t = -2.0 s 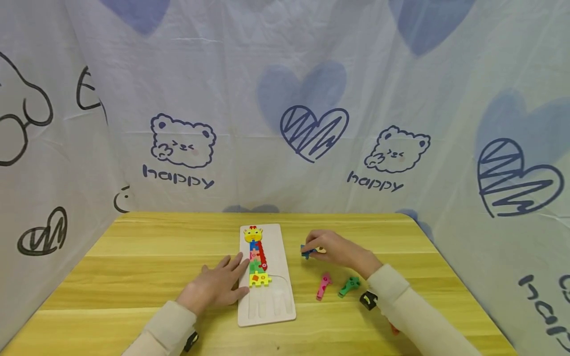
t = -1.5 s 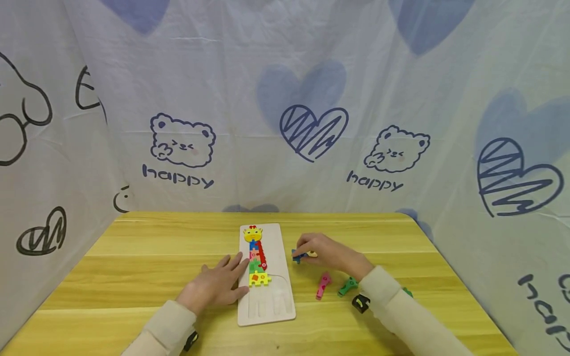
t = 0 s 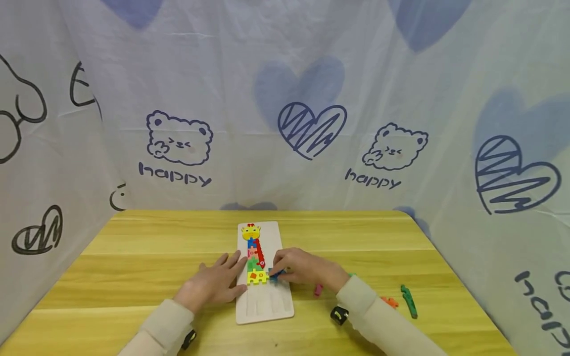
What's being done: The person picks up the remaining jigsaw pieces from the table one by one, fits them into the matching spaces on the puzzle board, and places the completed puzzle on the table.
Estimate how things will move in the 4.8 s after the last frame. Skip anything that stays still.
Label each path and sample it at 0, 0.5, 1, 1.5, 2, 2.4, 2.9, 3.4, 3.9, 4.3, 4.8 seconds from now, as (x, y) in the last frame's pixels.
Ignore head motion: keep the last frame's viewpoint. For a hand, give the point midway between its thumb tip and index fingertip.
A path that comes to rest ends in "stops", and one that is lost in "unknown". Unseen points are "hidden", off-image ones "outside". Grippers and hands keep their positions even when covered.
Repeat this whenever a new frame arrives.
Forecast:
right hand: (272, 273) (270, 274) (268, 275) (268, 272) (268, 273) (268, 272) (269, 273) (270, 271) (291, 264) (309, 273) (316, 286)

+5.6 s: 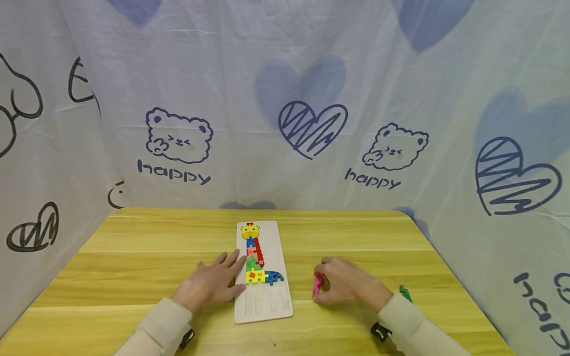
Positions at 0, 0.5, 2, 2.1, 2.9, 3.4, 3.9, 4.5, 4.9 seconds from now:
pink giraffe leg puzzle piece: (317, 285) (313, 280) (280, 284) (277, 285) (260, 295) (254, 298) (250, 298) stops
right hand: (313, 285) (308, 279) (274, 279) (271, 281) (256, 290) (250, 293) stops

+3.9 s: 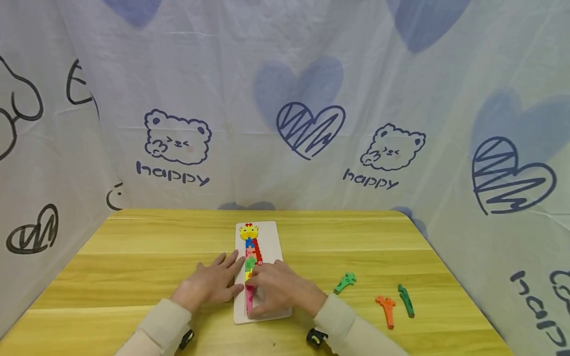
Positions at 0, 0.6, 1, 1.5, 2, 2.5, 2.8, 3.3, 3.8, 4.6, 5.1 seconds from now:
right hand: (246, 295) (245, 295) (246, 295) (246, 295) (245, 294) (250, 293) (264, 287) (307, 276) (329, 275) (332, 282) (329, 277)

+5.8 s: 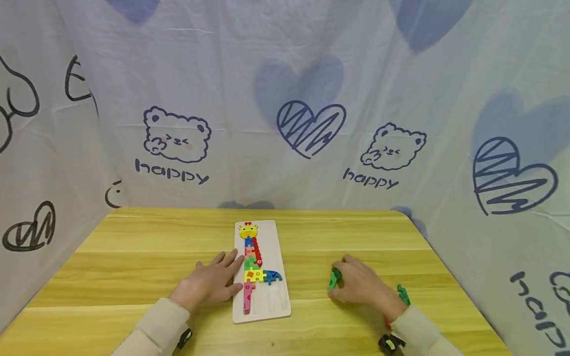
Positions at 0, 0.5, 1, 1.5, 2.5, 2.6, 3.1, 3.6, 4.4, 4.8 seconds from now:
light green giraffe leg puzzle piece: (334, 279) (312, 274) (292, 276) (278, 283) (259, 295) stops
right hand: (325, 274) (304, 271) (286, 272) (272, 279) (254, 291) (254, 291) (252, 291) (251, 292) (254, 291) (269, 288)

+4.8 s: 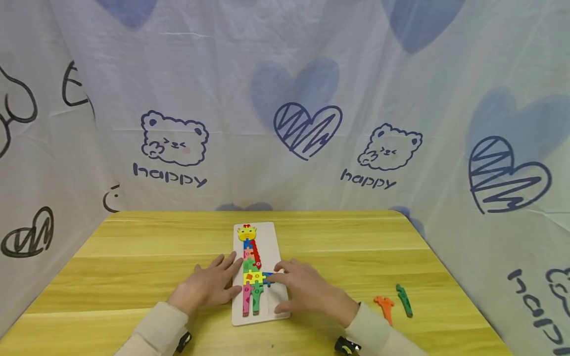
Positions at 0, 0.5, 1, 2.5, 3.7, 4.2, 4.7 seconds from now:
orange giraffe leg puzzle piece: (386, 310) (386, 310) (386, 310) (382, 305) (328, 284) (312, 278) (296, 284)
right hand: (269, 290) (305, 284) (341, 287) (368, 301) (318, 282) (302, 276) (288, 281)

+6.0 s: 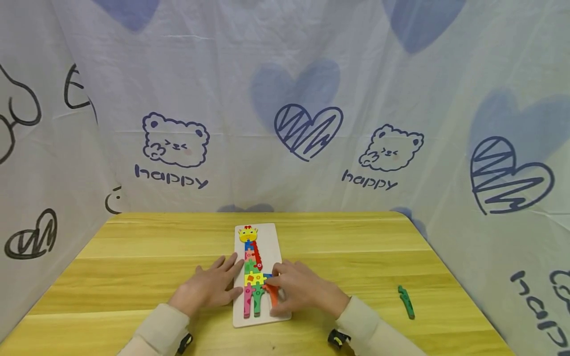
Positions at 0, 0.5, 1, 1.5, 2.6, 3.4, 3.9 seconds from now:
right hand: (266, 292) (263, 293) (263, 294) (269, 291) (324, 283) (373, 290) (387, 297)

